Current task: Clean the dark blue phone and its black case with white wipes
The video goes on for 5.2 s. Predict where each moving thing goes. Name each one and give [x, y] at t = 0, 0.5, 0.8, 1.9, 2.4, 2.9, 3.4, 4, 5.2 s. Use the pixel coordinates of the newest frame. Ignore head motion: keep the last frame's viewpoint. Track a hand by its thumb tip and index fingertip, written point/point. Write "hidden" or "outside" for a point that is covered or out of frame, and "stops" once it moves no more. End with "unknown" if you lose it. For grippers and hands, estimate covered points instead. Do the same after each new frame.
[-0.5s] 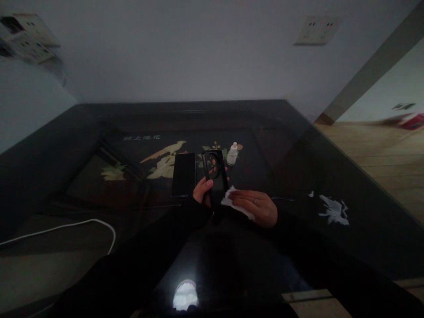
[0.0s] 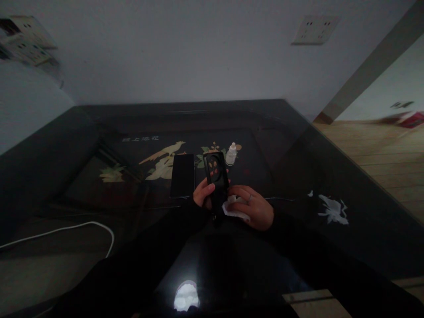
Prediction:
black phone case: [218, 183] [220, 184] [219, 184] [218, 185] [219, 186] [220, 186] [220, 187] [217, 183] [230, 203]
folded white wipe: [233, 208] [234, 217] [234, 218] [230, 220] [227, 221] [230, 220] [227, 225] [233, 204] [250, 221]
left hand: [214, 184]/[221, 171] [218, 187]/[224, 173] [216, 186]/[223, 174] [211, 181]/[223, 172] [212, 182]/[226, 176] [213, 184]/[227, 177] [210, 184]/[226, 178] [214, 186]/[220, 169] [238, 231]/[237, 184]
right hand: [233, 212]/[227, 209] [231, 217]/[227, 215] [235, 215]/[228, 215] [231, 219]/[222, 220] [231, 218]/[221, 219] [230, 221]/[221, 222] [227, 223]/[218, 222] [228, 206]/[226, 204] [251, 219]/[242, 219]

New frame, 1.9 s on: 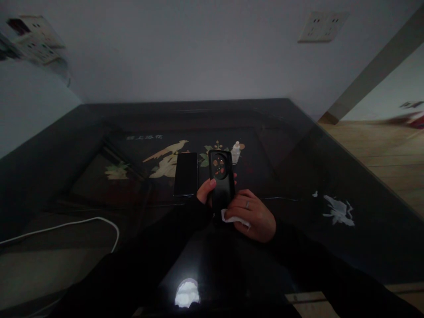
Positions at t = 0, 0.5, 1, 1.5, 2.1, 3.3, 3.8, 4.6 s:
black phone case: [222, 184] [222, 184] [224, 185] [223, 186] [221, 182] [234, 202] [235, 203] [230, 199]
folded white wipe: [233, 219] [230, 219] [234, 219] [231, 224] [237, 203] [253, 221] [233, 242] [248, 215]
left hand: [215, 179]/[227, 171] [216, 181]/[229, 175] [216, 183]/[231, 176] [214, 182]/[230, 177] [218, 184]/[224, 168] [241, 230]/[241, 183] [228, 202]/[236, 188] [240, 216]/[229, 183]
right hand: [234, 218]/[225, 218] [234, 217]/[224, 218] [233, 220]/[224, 220] [230, 222]/[221, 220] [232, 205]/[229, 202] [254, 219]/[245, 219] [231, 237]/[226, 236] [246, 213]/[239, 211]

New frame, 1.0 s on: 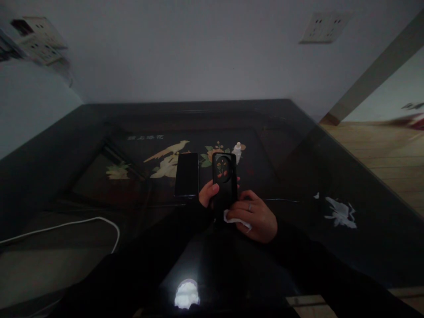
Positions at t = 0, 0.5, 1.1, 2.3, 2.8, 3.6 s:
black phone case: [225, 185] [224, 187] [222, 182] [235, 202] [236, 203] [231, 200]
folded white wipe: [235, 220] [232, 225] [238, 204] [254, 222] [234, 243] [249, 216]
left hand: [217, 183]/[232, 177] [215, 183]/[230, 178] [218, 185]/[225, 168] [242, 231]/[242, 184] [229, 203]/[237, 189] [241, 217]/[230, 183]
right hand: [234, 220]/[225, 221] [231, 223]/[222, 221] [233, 205]/[230, 203] [255, 219]/[246, 219] [232, 238]/[227, 237] [247, 214]/[240, 212]

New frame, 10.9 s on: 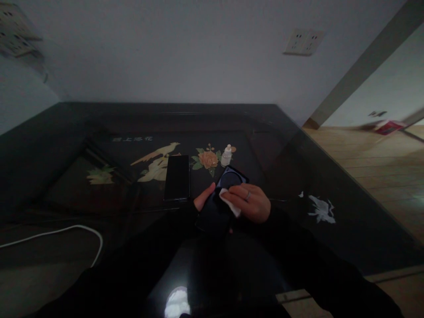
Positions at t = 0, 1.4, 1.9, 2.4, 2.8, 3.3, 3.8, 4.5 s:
folded white wipe: [229, 202] [232, 184] [236, 187] [229, 195] [235, 191] [232, 192] [231, 187] [237, 194]
left hand: [216, 184]/[238, 198] [215, 186]/[240, 203] [216, 182]/[239, 197] [217, 180]/[237, 187] [215, 183]/[238, 193] [216, 183]/[239, 194] [216, 183]/[238, 196] [216, 183]/[239, 200]
right hand: [228, 205]/[221, 198] [232, 181]/[226, 176] [236, 185]/[231, 180] [230, 191]/[224, 186] [239, 185]/[228, 183] [238, 186]/[226, 185] [236, 184]/[225, 183] [238, 192]/[227, 192]

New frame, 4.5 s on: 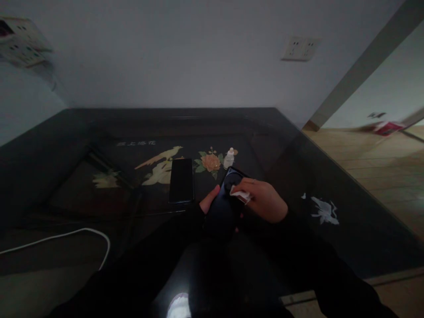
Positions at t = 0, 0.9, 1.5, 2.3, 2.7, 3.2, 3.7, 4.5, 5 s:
folded white wipe: [240, 195] [236, 198] [233, 187] [239, 199] [241, 196] [235, 184] [244, 177] [237, 194] [244, 181]
left hand: [219, 185]/[242, 201] [221, 185]/[240, 190] unknown
right hand: [240, 193]/[230, 193] [240, 193]/[231, 194] [236, 185]/[229, 185] [243, 194]/[237, 197] [247, 191]/[235, 193] [236, 184]/[229, 182] [240, 182]/[233, 181] [243, 192]/[231, 191] [246, 180]/[239, 180]

